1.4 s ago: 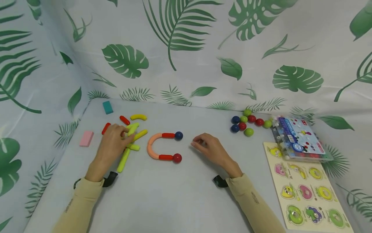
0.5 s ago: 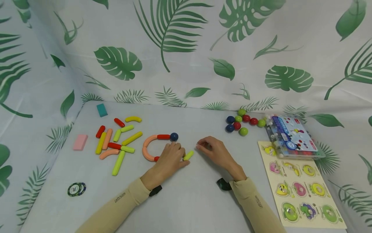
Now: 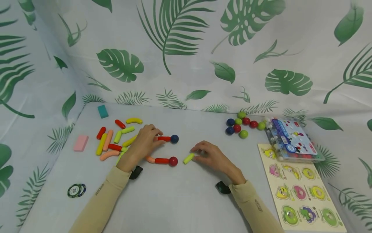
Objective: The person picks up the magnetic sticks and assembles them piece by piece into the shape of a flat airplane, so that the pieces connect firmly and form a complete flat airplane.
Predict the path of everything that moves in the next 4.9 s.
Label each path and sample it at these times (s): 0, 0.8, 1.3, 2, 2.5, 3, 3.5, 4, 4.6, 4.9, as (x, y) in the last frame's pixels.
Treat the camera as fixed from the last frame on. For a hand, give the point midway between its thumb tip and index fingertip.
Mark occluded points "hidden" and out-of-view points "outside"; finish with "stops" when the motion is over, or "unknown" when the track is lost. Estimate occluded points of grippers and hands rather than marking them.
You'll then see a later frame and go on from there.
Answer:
U-shaped magnetic stick assembly: (158, 150) (158, 152) (159, 153) (159, 158) stops
short lime magnetic stick: (189, 158) (188, 140) (182, 136) (182, 137) (179, 138) stops
green magnetic ball: (244, 134) (244, 134) (244, 134) (244, 134) (244, 134) (244, 134) (244, 134) (244, 135) (245, 135) (225, 131)
left hand: (170, 140) (169, 141) (170, 142) (171, 147) (172, 148) (172, 149) (172, 149) (173, 149) (175, 149) (177, 149)
right hand: (199, 155) (196, 141) (190, 136) (189, 132) (186, 130) (184, 132) (204, 126) (246, 127) (248, 133) (229, 130)

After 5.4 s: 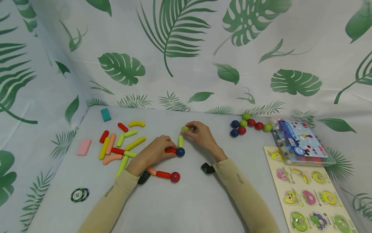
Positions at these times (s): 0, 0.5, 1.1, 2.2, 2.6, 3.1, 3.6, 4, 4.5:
curved yellow magnetic stick: (137, 124) (137, 124) (137, 124) (137, 124) (137, 124) (137, 124) (138, 123) (156, 128) (198, 157)
left hand: (183, 152) (183, 153) (183, 153) (182, 152) (181, 152) (148, 126) (140, 125) (158, 130) (200, 157)
right hand: (191, 129) (188, 131) (188, 131) (189, 131) (190, 131) (192, 131) (193, 131) (198, 130) (205, 128)

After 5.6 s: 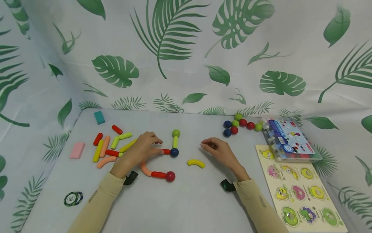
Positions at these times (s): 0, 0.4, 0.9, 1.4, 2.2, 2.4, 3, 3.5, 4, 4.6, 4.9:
curved yellow magnetic stick: (196, 162) (196, 162) (201, 140) (186, 128) stops
dark blue magnetic ball: (227, 133) (227, 133) (227, 133) (227, 133) (227, 133) (227, 133) (228, 133) (218, 134) (195, 133) stops
left hand: (169, 149) (169, 152) (169, 152) (169, 152) (168, 152) (168, 152) (169, 152) (168, 152) (168, 152) (175, 136) (185, 127)
right hand: (208, 145) (204, 164) (209, 142) (194, 129) (197, 129) (206, 126) (232, 133) (222, 135) (199, 134) stops

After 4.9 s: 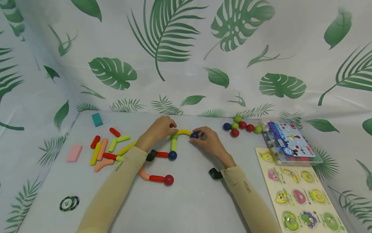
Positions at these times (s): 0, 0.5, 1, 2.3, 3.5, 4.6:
long yellow magnetic stick: (127, 148) (127, 148) (127, 148) (133, 146) (192, 168) (190, 167)
left hand: (183, 130) (187, 132) (187, 131) (141, 147) (197, 167) (170, 156)
right hand: (198, 136) (198, 136) (198, 136) (203, 139) (210, 141) (197, 169)

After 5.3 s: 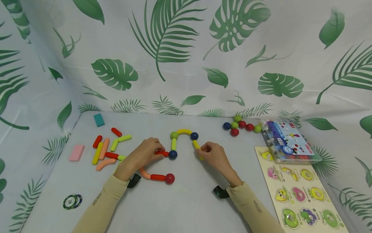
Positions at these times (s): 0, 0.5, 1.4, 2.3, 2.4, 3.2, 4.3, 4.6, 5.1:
red magnetic ball: (234, 132) (234, 132) (234, 132) (240, 125) (241, 125) (235, 133) (196, 163) stops
left hand: (171, 154) (171, 155) (171, 155) (170, 155) (170, 155) (170, 154) (170, 154) (176, 152) (201, 149)
right hand: (205, 151) (202, 150) (224, 133) (245, 126) (246, 126) (240, 133) (200, 163) stops

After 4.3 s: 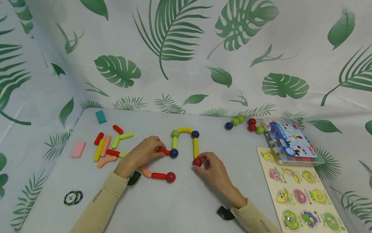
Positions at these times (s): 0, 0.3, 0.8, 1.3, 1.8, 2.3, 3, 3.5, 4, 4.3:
short lime magnetic stick: (126, 136) (126, 136) (126, 136) (126, 136) (126, 136) (127, 136) (127, 135) (171, 148) (187, 160) (187, 160)
left hand: (172, 153) (178, 151) (203, 148) (205, 151) (198, 147) (152, 143) (131, 137) (173, 149) (190, 160) (187, 156)

